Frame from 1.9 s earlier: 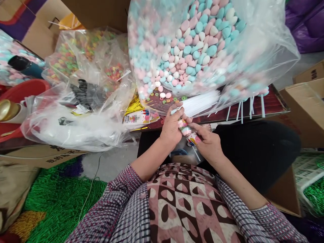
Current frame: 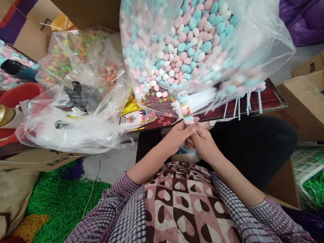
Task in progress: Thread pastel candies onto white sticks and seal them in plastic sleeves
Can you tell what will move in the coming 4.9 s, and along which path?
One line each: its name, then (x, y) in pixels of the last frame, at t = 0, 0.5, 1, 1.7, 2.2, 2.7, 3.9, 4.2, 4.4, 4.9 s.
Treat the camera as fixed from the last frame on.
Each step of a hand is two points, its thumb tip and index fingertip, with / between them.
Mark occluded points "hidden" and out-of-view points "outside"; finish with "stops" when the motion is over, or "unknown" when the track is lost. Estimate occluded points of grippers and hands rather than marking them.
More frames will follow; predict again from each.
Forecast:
candy skewer in printed sleeve: (187, 113) (184, 110) (198, 120) (190, 112) (115, 102) (99, 105) (163, 103) (175, 109) (178, 110) (169, 102)
gold twist tie: hidden hidden hidden hidden hidden (132, 110) (157, 113) (165, 119) (169, 125) (168, 116)
left hand: (199, 120)/(200, 119) (197, 117)/(200, 125) (205, 132)/(196, 147) (183, 126)/(185, 135) (120, 112)/(129, 119) (106, 113)/(114, 120) (161, 112)/(164, 122) (169, 121)/(167, 132) (172, 122)/(168, 134) (165, 112)/(168, 121)
right hand: (188, 126)/(189, 137) (185, 130)/(186, 142) (209, 121)/(199, 114) (182, 119)/(185, 113) (139, 104)/(136, 105) (132, 103)/(136, 106) (165, 116)/(167, 121) (167, 122)/(166, 118) (170, 123)/(168, 122) (170, 115)/(168, 117)

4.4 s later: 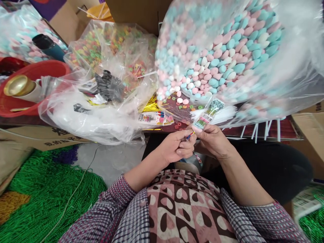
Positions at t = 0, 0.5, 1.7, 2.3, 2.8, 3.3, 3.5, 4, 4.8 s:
candy skewer in printed sleeve: (205, 119) (198, 110) (189, 142) (205, 151) outside hidden hidden hidden hidden
pastel candy skewer on white stick: hidden hidden hidden hidden hidden (281, 111) (281, 111) (241, 109) (195, 107)
gold twist tie: (192, 132) (192, 123) hidden hidden hidden hidden hidden hidden hidden
left hand: (195, 130)/(191, 141) (194, 119)/(190, 128) unknown
right hand: (194, 130)/(189, 129) (195, 123)/(190, 124) (200, 125)/(199, 131) (209, 134)/(208, 139) outside outside (287, 127)/(281, 128) unknown

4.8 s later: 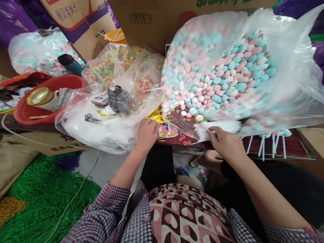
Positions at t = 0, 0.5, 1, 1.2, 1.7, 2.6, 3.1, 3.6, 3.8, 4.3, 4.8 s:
pastel candy skewer on white stick: (199, 119) (199, 118) (199, 118) (199, 118) (199, 118) (199, 118) (199, 119) (208, 117) (217, 129) (225, 146) (223, 150)
clear printed plastic sleeve: (163, 130) (183, 130) (190, 135) (194, 134) (197, 141) (199, 144) (190, 134) (188, 132) (188, 133) (195, 141) (196, 142)
left hand: (158, 125)/(158, 128) (185, 128)/(185, 130) (188, 134)/(184, 137) (191, 138)/(189, 136) (194, 139)/(187, 145) (195, 141)/(191, 146) (178, 131)/(178, 135) (176, 130)/(177, 135) (176, 130)/(177, 134) (185, 135)/(186, 138) (189, 140)/(189, 139)
right hand: (210, 131)/(211, 130) (186, 130)/(186, 126) (194, 131)/(195, 135) (199, 132)/(202, 135) (203, 137)/(205, 142) (205, 133)/(210, 151) (207, 130)/(208, 127) (220, 128)/(217, 128) (233, 139)/(229, 141) (252, 154)/(246, 154) (248, 158)/(241, 158)

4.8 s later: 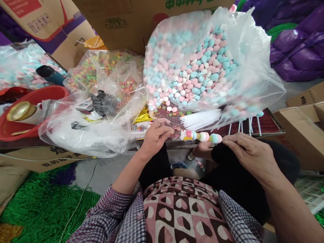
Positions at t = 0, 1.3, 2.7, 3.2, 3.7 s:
pastel candy skewer on white stick: (204, 137) (195, 126) (225, 113) (213, 118) (192, 122)
clear printed plastic sleeve: (180, 134) (188, 117) (223, 106) (209, 109) (187, 116)
left hand: (173, 132)/(174, 132) (190, 110)/(195, 96) unknown
right hand: (225, 140)/(220, 142) (203, 139)/(198, 143) (220, 131)/(218, 136) (213, 133)/(211, 137) (199, 140)/(194, 139)

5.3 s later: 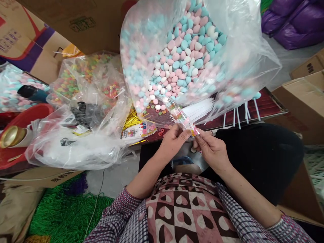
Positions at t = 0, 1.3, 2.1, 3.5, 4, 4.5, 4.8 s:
pastel candy skewer on white stick: (185, 123) (191, 123) (105, 121) (108, 124) (122, 119) (125, 115) (127, 115)
clear printed plastic sleeve: (182, 119) (194, 118) (102, 117) (105, 120) (119, 115) (123, 111) (124, 111)
gold twist tie: hidden hidden hidden (140, 116) (140, 114) (139, 123) (135, 123)
left hand: (191, 128)/(191, 129) (188, 135)/(186, 142) (112, 127)/(122, 133) (114, 128)/(123, 134) (126, 125)/(135, 131) (131, 120)/(138, 126) (133, 120)/(137, 126)

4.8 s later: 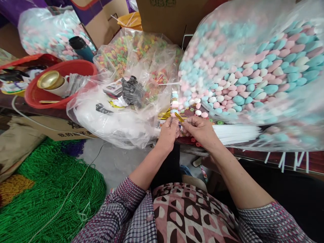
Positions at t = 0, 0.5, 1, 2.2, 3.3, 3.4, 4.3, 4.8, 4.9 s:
pastel candy skewer on white stick: (175, 107) (164, 105) (169, 108) (171, 108) (194, 114) (198, 115) (240, 136) (235, 132) (233, 136)
clear printed plastic sleeve: (175, 102) (163, 101) (169, 104) (171, 104) (195, 110) (199, 111) (243, 133) (238, 127) (235, 134)
gold twist tie: (179, 118) (180, 110) (189, 109) (187, 112) (190, 126) (193, 128) (231, 149) (227, 144) (227, 146)
left hand: (180, 114)/(178, 122) (171, 111)/(170, 118) (176, 114)/(176, 122) (177, 116)/(177, 122) unknown
right hand: (181, 122)/(184, 126) (185, 114)/(182, 118) (189, 114)/(188, 118) (192, 115)/(190, 119) (192, 128)/(191, 130) (197, 130)/(194, 131) (230, 147)/(229, 153) (229, 148)/(224, 151) (229, 150)/(225, 153)

